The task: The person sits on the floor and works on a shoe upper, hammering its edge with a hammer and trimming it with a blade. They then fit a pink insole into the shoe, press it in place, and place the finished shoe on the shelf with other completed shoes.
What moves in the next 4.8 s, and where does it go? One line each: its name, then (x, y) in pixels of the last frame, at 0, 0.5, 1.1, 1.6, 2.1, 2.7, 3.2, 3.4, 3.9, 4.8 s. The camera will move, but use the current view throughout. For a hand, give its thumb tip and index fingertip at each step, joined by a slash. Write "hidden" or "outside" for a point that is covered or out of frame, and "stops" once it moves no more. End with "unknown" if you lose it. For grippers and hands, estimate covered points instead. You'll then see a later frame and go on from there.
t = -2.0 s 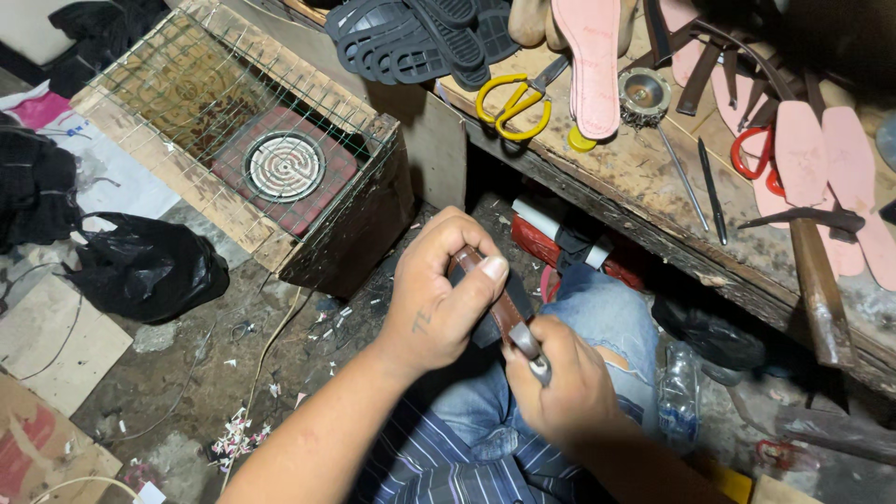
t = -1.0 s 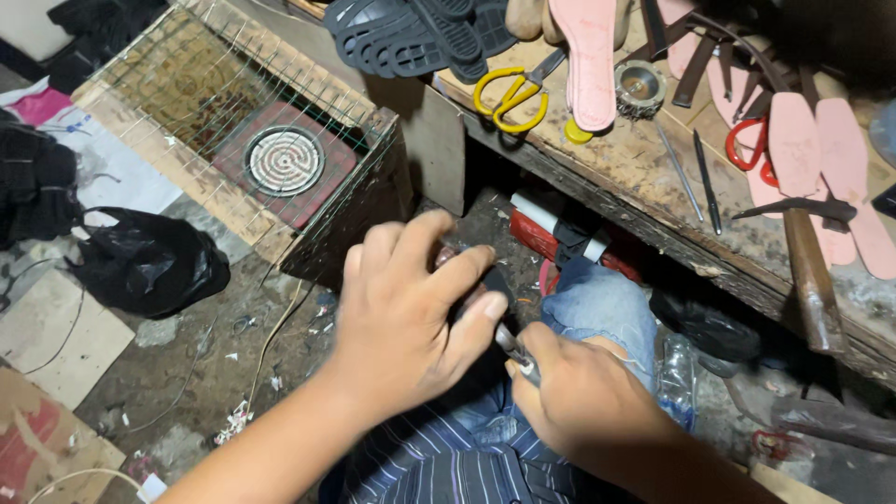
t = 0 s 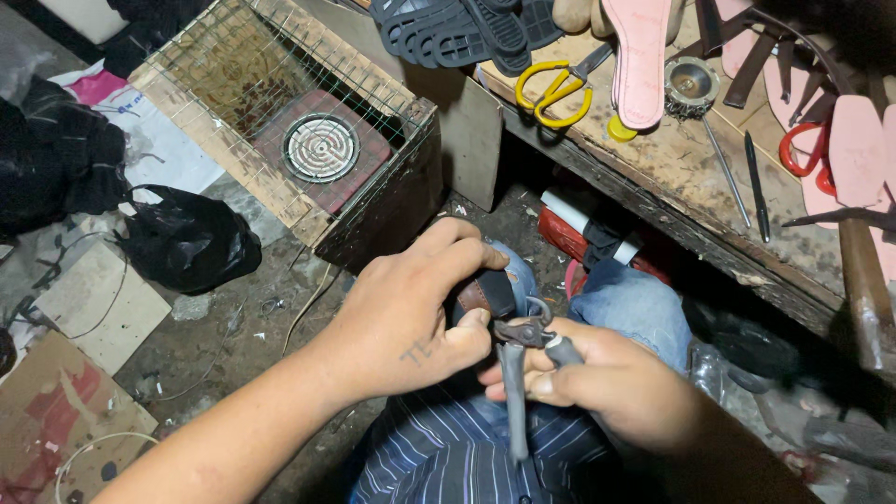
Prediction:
black shoe on a wooden last: (483, 297) (490, 290) (471, 288) (468, 295) (463, 299) (428, 294) (434, 298) (435, 302) (431, 301) (444, 294)
metal pincers with grey handles: (532, 364) (524, 329) (502, 330) (506, 341) (488, 347) (447, 377) (455, 358) (456, 368) (449, 368) (542, 389)
left hand: (478, 321)/(495, 262) (491, 310)/(501, 254) (467, 308)/(463, 263) (464, 316)/(456, 271) (448, 322)/(444, 276) (406, 294)/(409, 263) (411, 319)/(421, 280) (412, 327)/(422, 284) (405, 326)/(407, 285) (382, 288)/(389, 270)
right hand: (537, 384)/(499, 354) (533, 359)/(530, 302) (499, 360)/(504, 316) (490, 359)/(500, 331) (472, 354)/(496, 336) (438, 372)/(417, 357) (449, 376)/(447, 345) (450, 383)/(432, 349) (421, 374)/(418, 363) (539, 429)/(530, 373)

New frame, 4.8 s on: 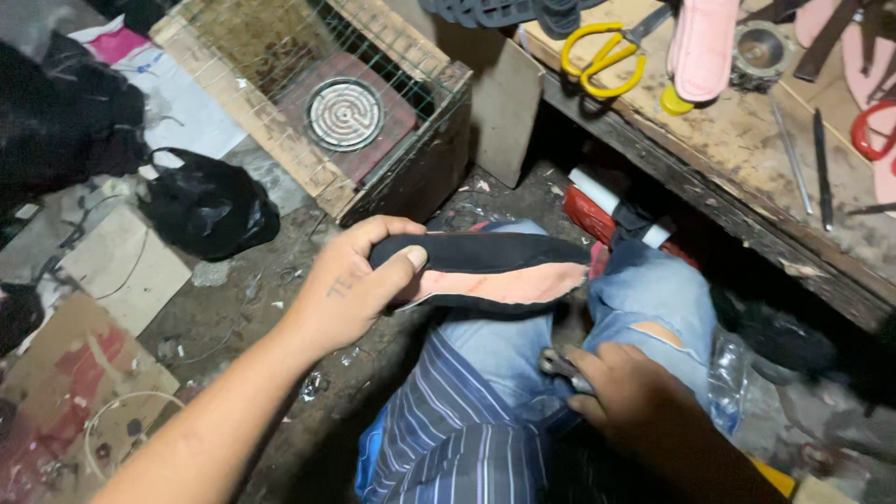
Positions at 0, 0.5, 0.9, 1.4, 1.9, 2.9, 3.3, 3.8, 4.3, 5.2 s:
black shoe on a wooden last: (483, 272) (605, 305) (611, 299) (620, 288) (613, 287) (581, 336) (608, 352) (620, 359) (632, 375) (670, 340)
metal pincers with grey handles: (574, 374) (648, 431) (648, 431) (648, 431) (648, 431) (648, 431) (648, 431) (726, 439) (719, 378) (693, 355)
wooden-handled hammer: (878, 210) outside outside (663, 311) (650, 328) outside outside stops
left hand: (419, 263)/(425, 244) (544, 282)/(540, 274) (550, 298)/(540, 264) (560, 317)/(558, 250) (558, 318)/(558, 250) (594, 288)/(616, 232) (639, 326)/(657, 261) (689, 328)/(714, 278) (711, 352)/(748, 310) (699, 345)/(726, 317)
right hand: (572, 415)/(563, 357) (864, 315)/outside (874, 320)/outside (634, 358)/(637, 335) (631, 362)/(646, 337) (822, 318)/(895, 282) (691, 327)/(706, 297) (679, 449)/(706, 405) (713, 391)/(732, 362) (701, 380)/(712, 363)

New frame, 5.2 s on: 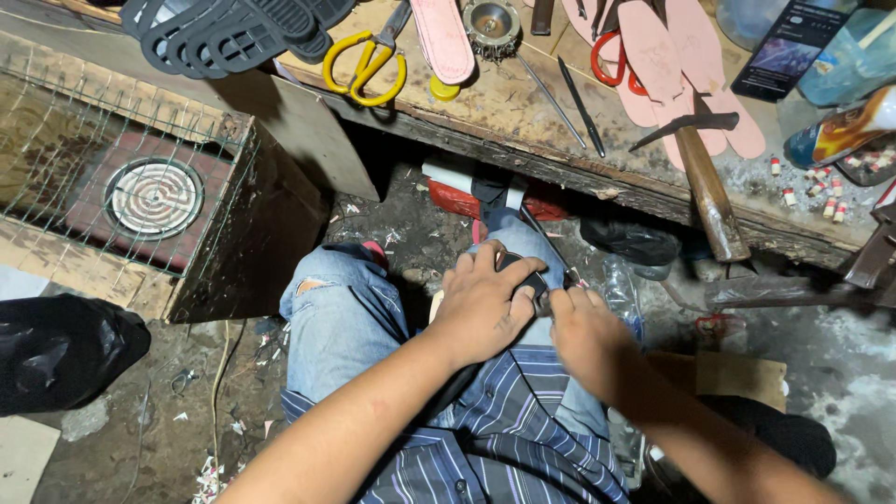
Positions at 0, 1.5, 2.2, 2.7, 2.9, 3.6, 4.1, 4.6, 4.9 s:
black shoe on a wooden last: (507, 308) (497, 344) (456, 406) (452, 401) (451, 397) (433, 383) (444, 357) (496, 297) (416, 299)
metal pincers with grey handles: (549, 304) (537, 349) (495, 408) (497, 403) (493, 397) (473, 397) (534, 430) (543, 430) (543, 430)
wooden-handled hammer: (703, 178) (703, 178) (703, 178) (703, 178) (703, 178) (703, 178) (703, 178) (703, 171) (651, 267)
left hand: (528, 303)/(542, 268) (510, 351)/(515, 317) (465, 413)/(465, 373) (463, 408)/(457, 366) (464, 406)/(459, 366) (448, 390)/(447, 346) (463, 373)/(446, 311) (498, 329)/(535, 266) (487, 330)/(486, 257)
right hand: (557, 326)/(560, 307) (541, 369)/(545, 347) (506, 413)/(511, 387) (497, 431)/(494, 388) (507, 426)/(511, 391) (463, 423)/(478, 385) (523, 437)/(531, 385) (690, 215)/(728, 181) (648, 309)/(642, 295)

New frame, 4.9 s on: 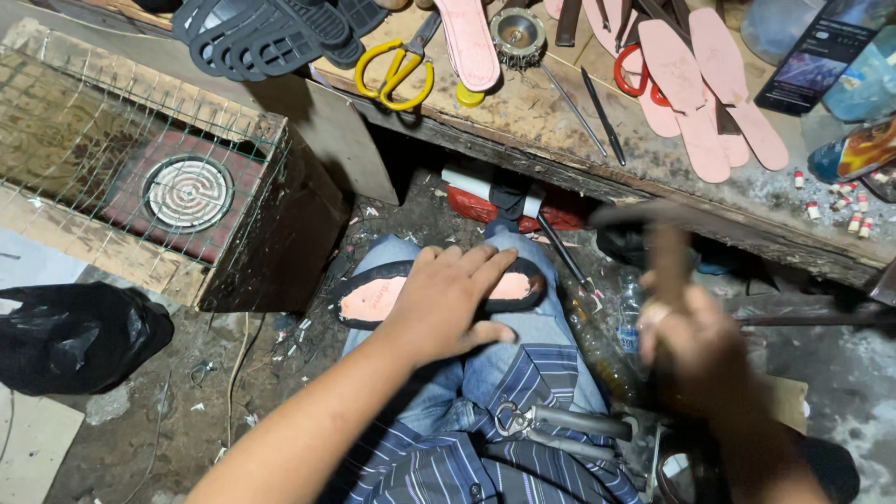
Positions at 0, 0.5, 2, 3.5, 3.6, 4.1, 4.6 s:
black shoe on a wooden last: (437, 294) (434, 295) (435, 284) (429, 322) (420, 327) (382, 371) (388, 345)
wooden-handled hammer: (669, 273) (589, 332) (578, 308) (632, 378) (585, 356) (572, 320) (528, 336)
left hand: (504, 328)/(506, 256) (498, 326)/(489, 256) (500, 311)/(486, 250) (444, 351)/(419, 275) (437, 355)/(412, 283) (364, 362)/(387, 264) (330, 261)/(373, 266)
right hand: (664, 315)/(659, 302) (591, 361)/(603, 340) (593, 349)/(610, 344) (609, 386)/(608, 339) (623, 389)/(620, 334) (595, 352)/(592, 275) (542, 371)/(545, 309)

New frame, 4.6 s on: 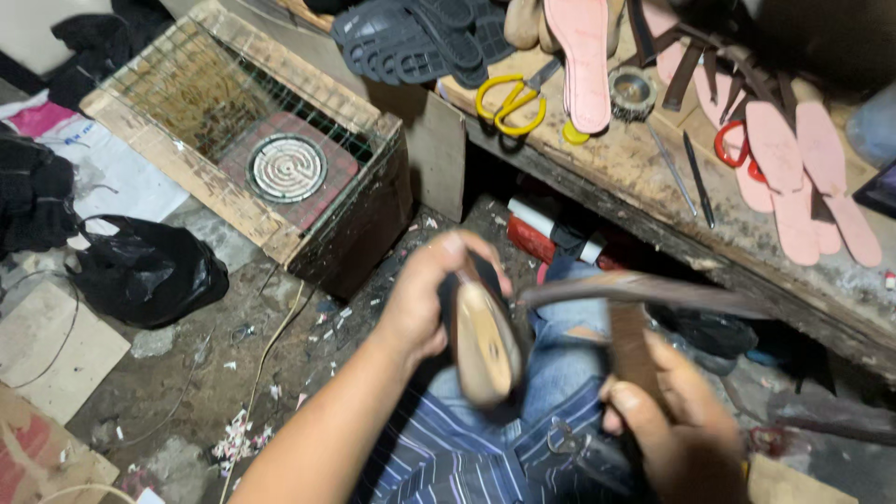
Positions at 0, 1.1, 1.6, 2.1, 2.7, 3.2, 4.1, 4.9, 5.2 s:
black shoe on a wooden last: (482, 333) (529, 290) (547, 296) (539, 287) (543, 291) (546, 281) (550, 291) (560, 304) (548, 315)
wooden-handled hammer: (633, 350) (646, 340) (637, 322) (656, 352) (676, 346) (645, 357) (667, 366) (719, 372) (700, 372)
left hand: (451, 245)/(483, 259) (473, 244)/(471, 259) (533, 307)/(515, 278) (529, 281)/(495, 267) (532, 300)/(507, 277) (535, 277)/(499, 265) (535, 308)/(517, 278) (547, 293)/(518, 265) (519, 351)/(531, 282)
right hand: (618, 395)/(629, 338) (646, 375)/(667, 331) (637, 352)/(651, 310) (649, 375)/(663, 337) (678, 378)/(693, 340) (654, 377)/(662, 356) (676, 386)/(690, 357) (708, 398)/(734, 362) (697, 405)/(716, 362)

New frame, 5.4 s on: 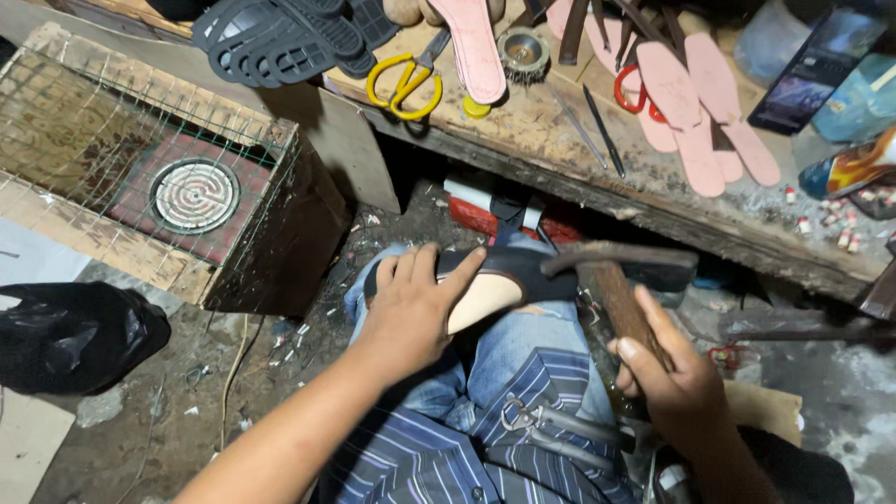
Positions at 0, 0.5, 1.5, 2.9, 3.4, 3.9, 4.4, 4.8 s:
black shoe on a wooden last: (473, 283) (472, 292) (481, 277) (471, 283) (472, 266) (408, 271) (384, 308) (291, 295)
wooden-handled hammer: (623, 308) (624, 314) (585, 310) (658, 317) (614, 293) (614, 287) (544, 284) (623, 196)
left hand: (445, 316)/(475, 254) (439, 317)/(476, 269) (470, 309)/(466, 252) (471, 272)/(453, 256) (488, 294)/(489, 233) (430, 293)/(421, 248) (402, 328)/(398, 278) (272, 281)/(268, 247)
right hand: (627, 346)/(638, 294) (625, 353)/(637, 304) (595, 343)/(609, 293) (646, 352)/(671, 309) (609, 327)/(626, 294) (621, 340)/(634, 270) (549, 346)/(552, 272) (629, 237)/(644, 191)

